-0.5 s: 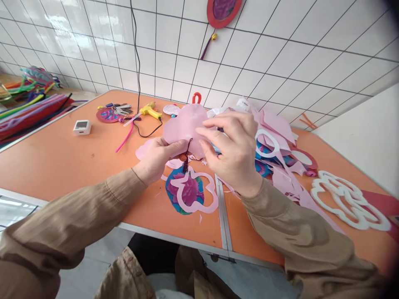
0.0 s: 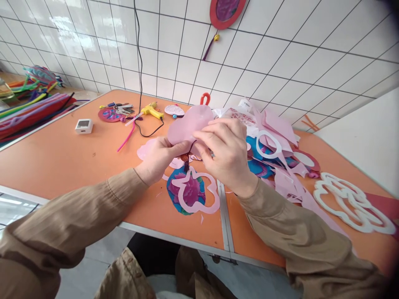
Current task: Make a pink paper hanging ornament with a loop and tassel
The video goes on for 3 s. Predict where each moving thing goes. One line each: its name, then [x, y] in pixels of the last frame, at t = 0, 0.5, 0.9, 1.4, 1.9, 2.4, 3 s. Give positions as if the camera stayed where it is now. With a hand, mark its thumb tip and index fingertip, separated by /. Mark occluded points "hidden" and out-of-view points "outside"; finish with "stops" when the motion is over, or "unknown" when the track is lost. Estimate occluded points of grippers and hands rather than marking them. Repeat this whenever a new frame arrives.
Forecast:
left hand: [194, 143]/[192, 153] [191, 138]/[188, 150] [192, 138]/[185, 151] [191, 135]/[184, 147] [192, 139]/[186, 142] [195, 144]/[189, 148] [196, 145]/[193, 149]
right hand: [202, 137]/[191, 141] [194, 139]/[193, 148] [193, 140]/[190, 148] [195, 142]/[188, 148] [191, 146]/[185, 149] [207, 132]/[211, 110] [194, 141]/[188, 131]

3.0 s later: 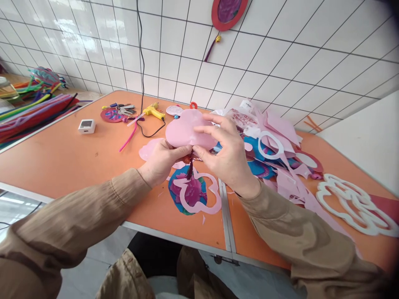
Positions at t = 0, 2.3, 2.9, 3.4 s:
pink paper flower with red loop: [190, 130] [200, 145] [208, 157] [173, 105]
dark purple tassel with bell: [190, 166] [174, 180] [181, 188] [176, 155]
yellow hot glue gun: [152, 110] [147, 111] [160, 77] [216, 91]
left hand: [199, 145]/[195, 149] [185, 160]/[193, 168] [191, 172]/[198, 177] [180, 129]/[175, 140]
right hand: [196, 142]/[191, 132] [144, 110]/[147, 106] [167, 89]/[165, 92] [211, 101]/[213, 103]

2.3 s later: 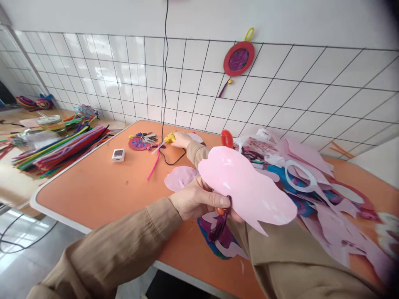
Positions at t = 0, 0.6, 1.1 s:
pink paper flower with red loop: [243, 187] [251, 198] [212, 147]
dark purple tassel with bell: [220, 223] [226, 231] [217, 193]
yellow hot glue gun: [170, 139] [185, 113] [243, 131]
left hand: [235, 204]/[235, 208] [240, 217]/[239, 217] [222, 170]/[211, 176]
right hand: [166, 137]/[168, 133] [188, 121]/[187, 123] [236, 135]/[237, 136]

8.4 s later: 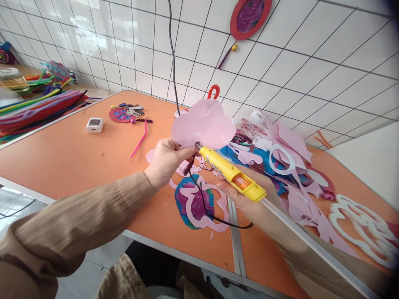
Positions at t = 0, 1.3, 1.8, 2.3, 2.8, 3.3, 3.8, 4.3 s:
left hand: [208, 148]/[197, 151] [203, 148]/[198, 150] [203, 146]/[198, 148] [202, 146]/[196, 146] [196, 147]/[191, 142] [198, 146]/[192, 142] stops

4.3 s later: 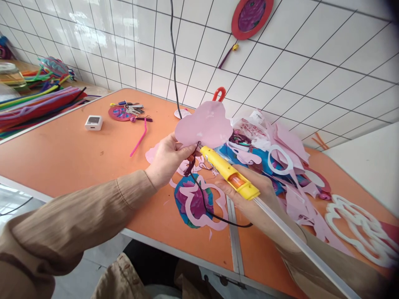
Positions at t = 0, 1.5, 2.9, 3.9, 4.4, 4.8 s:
pink paper flower with red loop: [204, 126] [202, 125] [203, 126] [144, 62] outside [154, 79]
dark purple tassel with bell: [190, 164] [190, 163] [191, 163] [168, 116] [81, 70] [169, 125]
yellow hot glue gun: [226, 169] [225, 170] [225, 170] [348, 56] [161, 102] [160, 106]
left hand: [200, 146]/[194, 142] [202, 145]/[194, 144] [200, 145]/[193, 142] [166, 92]/[155, 96] [62, 50]/[36, 42] [171, 102]/[159, 108]
right hand: [216, 177]/[220, 181] [215, 178]/[224, 184] [216, 177]/[223, 181] [280, 81]/[285, 77] [162, 105]/[164, 104] unknown

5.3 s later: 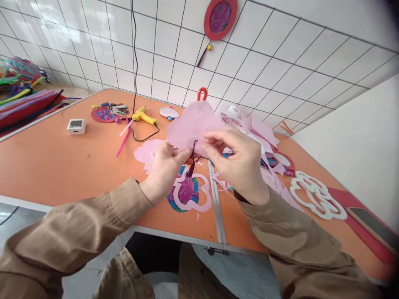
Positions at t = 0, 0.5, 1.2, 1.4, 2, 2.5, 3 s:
pink paper flower with red loop: [195, 128] [201, 130] [196, 129] [196, 129] [199, 128] [197, 128] [189, 135]
left hand: [200, 145]/[192, 144] [198, 150]/[196, 147] [211, 152]/[195, 154] [211, 151]/[195, 153] [208, 151]/[195, 148] [205, 144]/[197, 149] [205, 145]/[195, 156]
right hand: [204, 143]/[199, 143] [206, 145]/[201, 152] [204, 144]/[188, 131] [203, 146]/[189, 146] [201, 146]/[196, 154] [203, 145]/[194, 155] [205, 147]/[192, 147]

